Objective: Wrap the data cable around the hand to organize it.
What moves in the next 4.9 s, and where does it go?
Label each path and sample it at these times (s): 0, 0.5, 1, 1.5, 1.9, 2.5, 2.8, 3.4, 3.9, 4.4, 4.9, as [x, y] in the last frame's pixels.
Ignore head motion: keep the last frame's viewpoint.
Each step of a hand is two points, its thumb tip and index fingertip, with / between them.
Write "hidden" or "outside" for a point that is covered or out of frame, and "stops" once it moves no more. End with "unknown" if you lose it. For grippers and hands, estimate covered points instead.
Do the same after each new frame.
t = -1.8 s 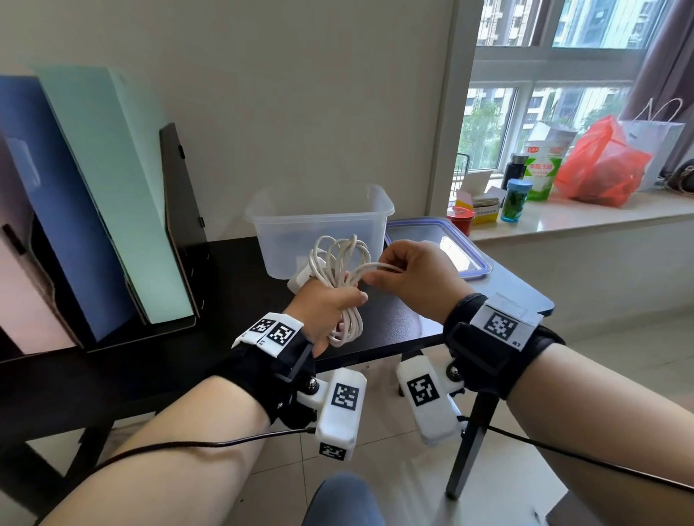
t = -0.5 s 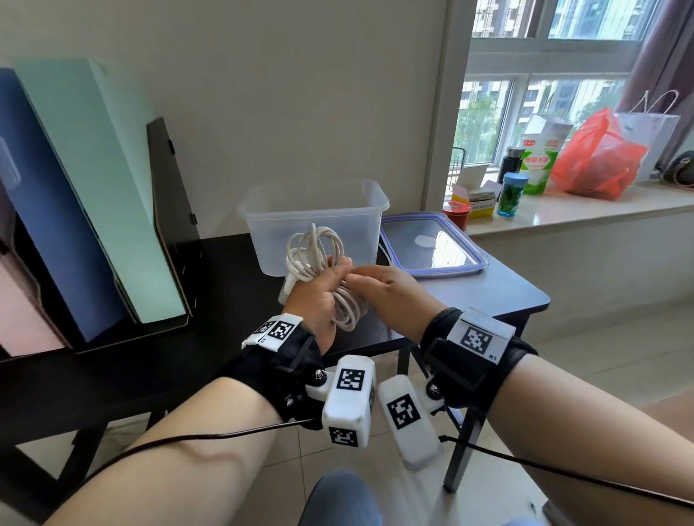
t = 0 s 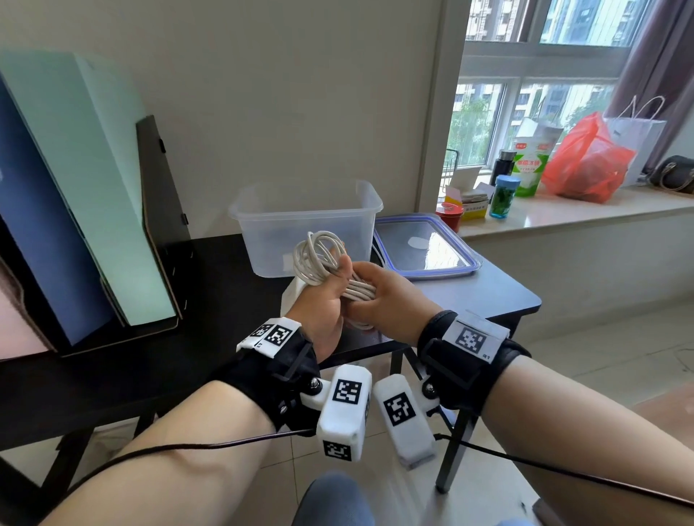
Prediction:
white charger with cable: [325, 273] [332, 285] [344, 298] [361, 304] [356, 284] [312, 252] [316, 253] [346, 263] [328, 243] [327, 248] [355, 285]
left hand: [347, 255]/[368, 258] [356, 275]/[368, 324] [347, 316]/[325, 271] [369, 342]/[367, 282] [351, 292]/[342, 294] [314, 247]/[306, 252] [307, 256]/[297, 257] [328, 260]/[346, 259] [326, 241]/[321, 221] [303, 263]/[297, 252] [326, 271]/[348, 265]
right hand: [338, 307]/[331, 283] [357, 309]/[347, 298] [375, 318]/[361, 313] [380, 323]/[365, 323] [382, 273]/[374, 287] [382, 261]/[379, 265] [357, 239]/[353, 242] [367, 223]/[364, 222] [361, 246]/[360, 261] [357, 231]/[360, 240] [354, 241]/[359, 238]

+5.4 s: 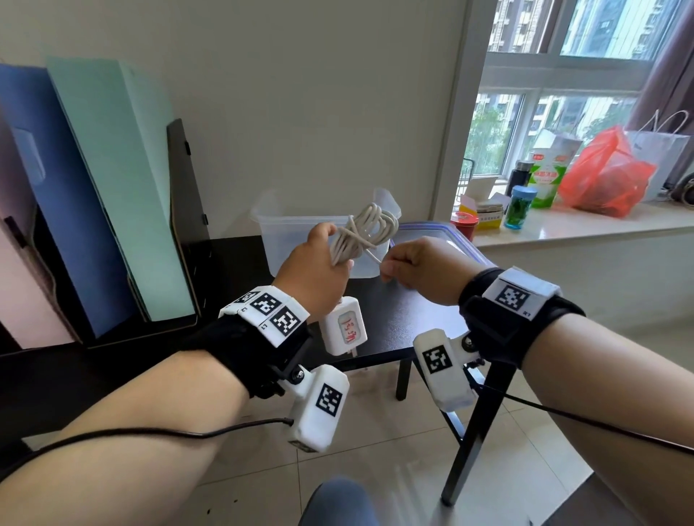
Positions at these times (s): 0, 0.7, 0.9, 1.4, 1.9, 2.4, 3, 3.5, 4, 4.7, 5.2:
white charger with cable: [352, 249] [362, 264] [386, 288] [392, 272] [361, 245] [379, 283] [383, 261] [364, 254] [370, 259] [377, 259] [381, 259]
left hand: [351, 255]/[340, 227] [337, 276]/[338, 266] [350, 283]/[358, 279] [379, 268]/[388, 263] [357, 253]/[346, 239] [348, 276]/[348, 242] [388, 278]/[400, 228] [380, 265]/[374, 253] [373, 263]/[381, 263] [380, 256]/[384, 260] [390, 260]/[382, 254]
right hand: [382, 265]/[384, 282] [376, 254]/[383, 263] [374, 262]/[384, 262] [395, 256]/[402, 260] [385, 271]/[387, 276] [369, 247]/[375, 259] [388, 254]/[384, 260] [378, 263]/[382, 248] [377, 266]/[379, 261] [390, 265]/[385, 255] [388, 270]/[395, 277]

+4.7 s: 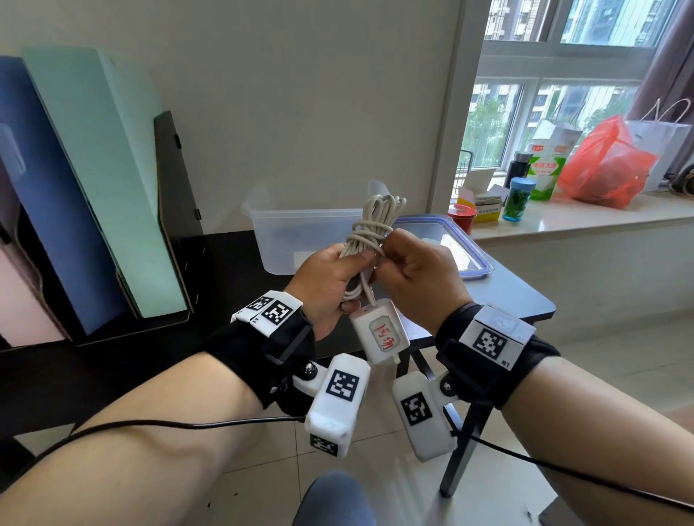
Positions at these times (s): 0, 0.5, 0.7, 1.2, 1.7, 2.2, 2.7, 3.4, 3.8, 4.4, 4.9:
white charger with cable: [369, 252] [372, 252] [371, 253] [366, 249] [363, 250] [367, 252] [365, 253] [371, 248] [368, 248] [363, 246] [350, 234]
left hand: [372, 249]/[376, 253] [382, 253]/[374, 247] [389, 254]/[370, 245] [382, 257]/[369, 257] [375, 252]/[367, 258] [376, 268]/[376, 257] [369, 279]/[375, 264] [378, 250]/[369, 228] [380, 250]/[370, 249] [368, 251]/[373, 256] [365, 238]/[366, 222]
right hand: [381, 259]/[376, 248] [380, 263]/[387, 270] [380, 266]/[386, 271] [377, 269]/[374, 270] [373, 255]/[375, 241] [375, 252]/[378, 249] [377, 262]/[385, 267] [379, 261]/[391, 268] [381, 263]/[390, 270] [375, 243]/[382, 239] [374, 235]/[369, 232]

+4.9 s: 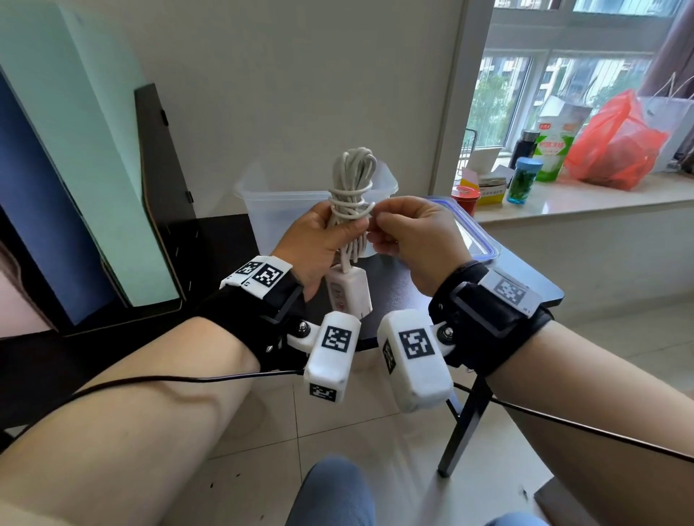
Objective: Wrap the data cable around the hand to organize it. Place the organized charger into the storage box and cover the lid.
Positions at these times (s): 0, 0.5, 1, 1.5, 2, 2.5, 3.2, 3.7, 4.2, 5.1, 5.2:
white charger with cable: [350, 217] [332, 200] [309, 166] [308, 64] [320, 145] [335, 236] stops
clear lid with blue rim: [461, 228] [461, 228] [461, 228] [461, 228] [461, 228] [461, 228] [437, 222] [437, 173] [430, 101] [331, 157] [330, 164]
clear plastic storage box: [317, 210] [317, 210] [317, 210] [317, 210] [317, 210] [317, 210] [324, 210] [329, 210] [341, 213] [334, 216] [336, 218]
left hand: [366, 221]/[368, 204] [346, 199]/[353, 189] [325, 159]/[332, 162] [304, 129]/[309, 126] [261, 151]/[263, 143] [268, 180]/[266, 168] [304, 198]/[289, 195] [296, 203]/[295, 200] [308, 205]/[308, 202] [258, 171]/[247, 172] [265, 173]/[248, 178]
right hand: [376, 219]/[370, 215] [330, 245]/[346, 197] [333, 190]/[328, 171] [342, 96]/[338, 80] [347, 150]/[341, 135] [330, 173]/[328, 165] [382, 260]/[411, 261] [455, 189]/[461, 189] [493, 88]/[497, 98] [405, 142]/[406, 134] [400, 151]/[407, 148]

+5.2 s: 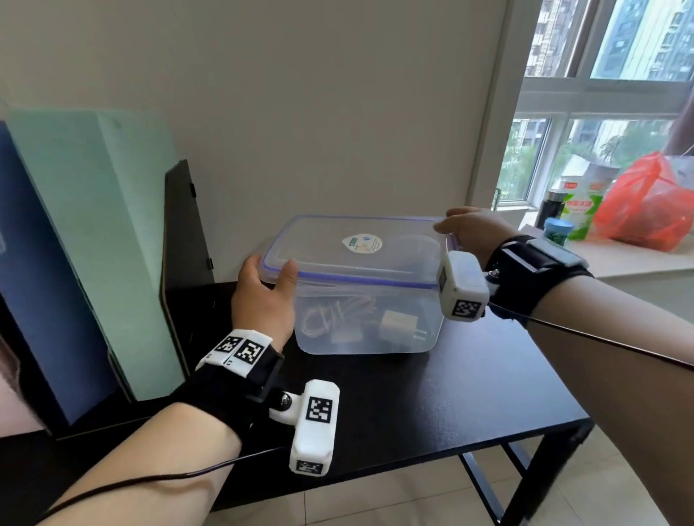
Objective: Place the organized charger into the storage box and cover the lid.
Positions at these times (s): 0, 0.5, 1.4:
clear lid with blue rim: [360, 248] [366, 259] [372, 261]
left hand: [291, 257]/[272, 257] [316, 283]/[275, 271] [291, 252]/[262, 230]
right hand: [435, 231]/[440, 225] [434, 243]/[443, 218] [457, 195]/[463, 184]

